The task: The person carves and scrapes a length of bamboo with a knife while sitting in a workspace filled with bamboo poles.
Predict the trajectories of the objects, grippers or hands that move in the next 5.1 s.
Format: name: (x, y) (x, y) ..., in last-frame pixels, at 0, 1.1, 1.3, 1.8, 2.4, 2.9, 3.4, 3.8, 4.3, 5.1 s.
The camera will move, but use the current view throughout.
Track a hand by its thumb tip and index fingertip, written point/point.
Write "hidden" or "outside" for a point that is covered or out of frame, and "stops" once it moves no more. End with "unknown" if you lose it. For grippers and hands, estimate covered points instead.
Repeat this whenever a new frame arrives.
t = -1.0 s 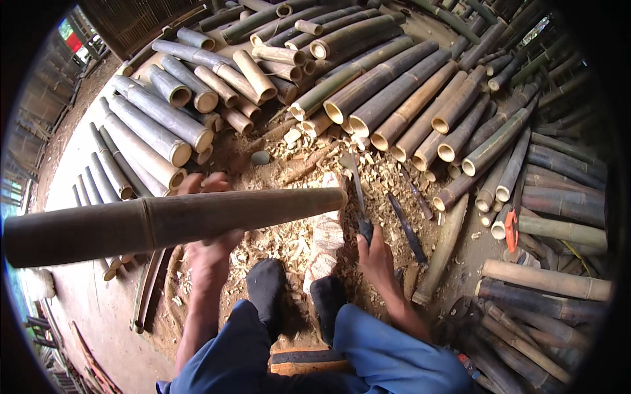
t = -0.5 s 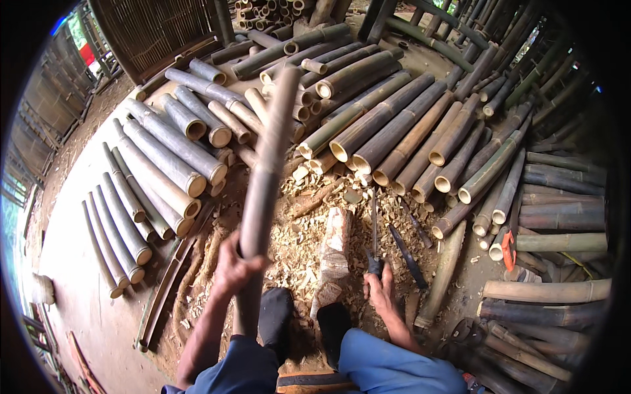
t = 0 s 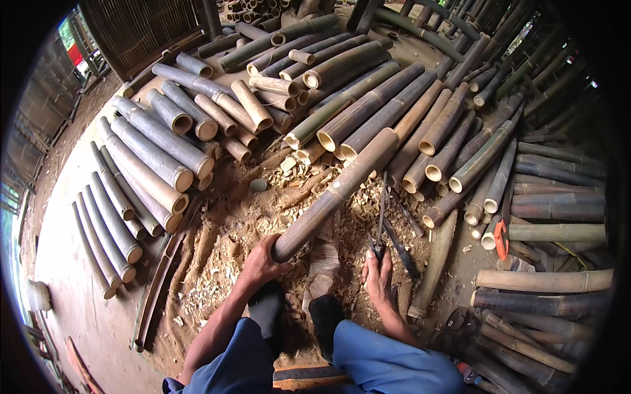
long grey-brown bamboo pole: (337, 194) (336, 205) (335, 205) (336, 205) (333, 208) (333, 203) (341, 200) (334, 203) (337, 198) (341, 195)
dark-handled carving knife: (382, 225) (358, 209) (330, 227) (360, 208) (343, 220) (369, 203) (384, 191) (340, 213) (376, 194) (381, 190)
left hand: (288, 265)/(280, 237) (288, 297)/(275, 275) (289, 296)/(273, 272) (289, 296)/(276, 273) (285, 292)/(273, 270) (290, 289)/(268, 265) (296, 284)/(278, 262) (283, 281)/(277, 260) (290, 282)/(275, 258) (287, 276)/(275, 252)
right hand: (369, 252)/(369, 251) (365, 223)/(373, 223) (350, 242)/(361, 240) (366, 224)/(372, 223) (356, 233)/(365, 232) (369, 215)/(374, 218) (382, 206)/(387, 208) (365, 218)/(374, 216) (378, 205)/(382, 209) (381, 206)/(385, 211)

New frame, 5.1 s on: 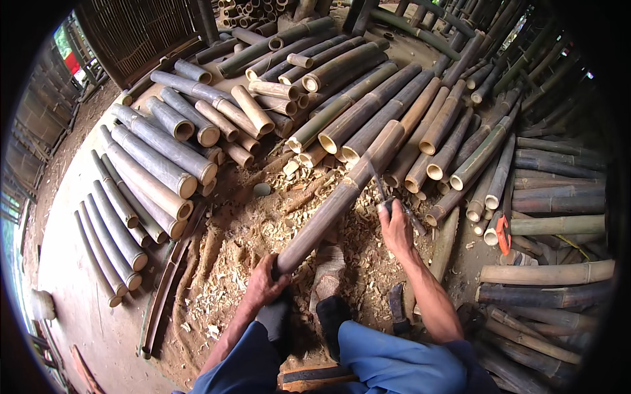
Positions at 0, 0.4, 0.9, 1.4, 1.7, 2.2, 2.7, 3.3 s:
long grey-brown bamboo pole: (341, 197) (336, 198) (336, 200) (340, 198) (335, 200) (337, 203) (334, 204) (310, 183)
dark-handled carving knife: (381, 190) (337, 212) (359, 205) (379, 194) (375, 190) (360, 185) (375, 193) (386, 236)
left hand: (291, 279)/(277, 256) (289, 279)/(270, 261) (287, 277)/(274, 258) (290, 276)/(276, 255) (287, 277)/(275, 256) (285, 271)/(281, 254) (284, 266)/(282, 254) (277, 282)/(263, 260)
right hand: (381, 205)/(385, 210) (357, 226)/(365, 217) (366, 218)/(373, 218) (374, 208)/(381, 206) (368, 216)/(375, 214) (366, 215)/(373, 206) (382, 202)/(386, 205) (377, 249)/(394, 240)

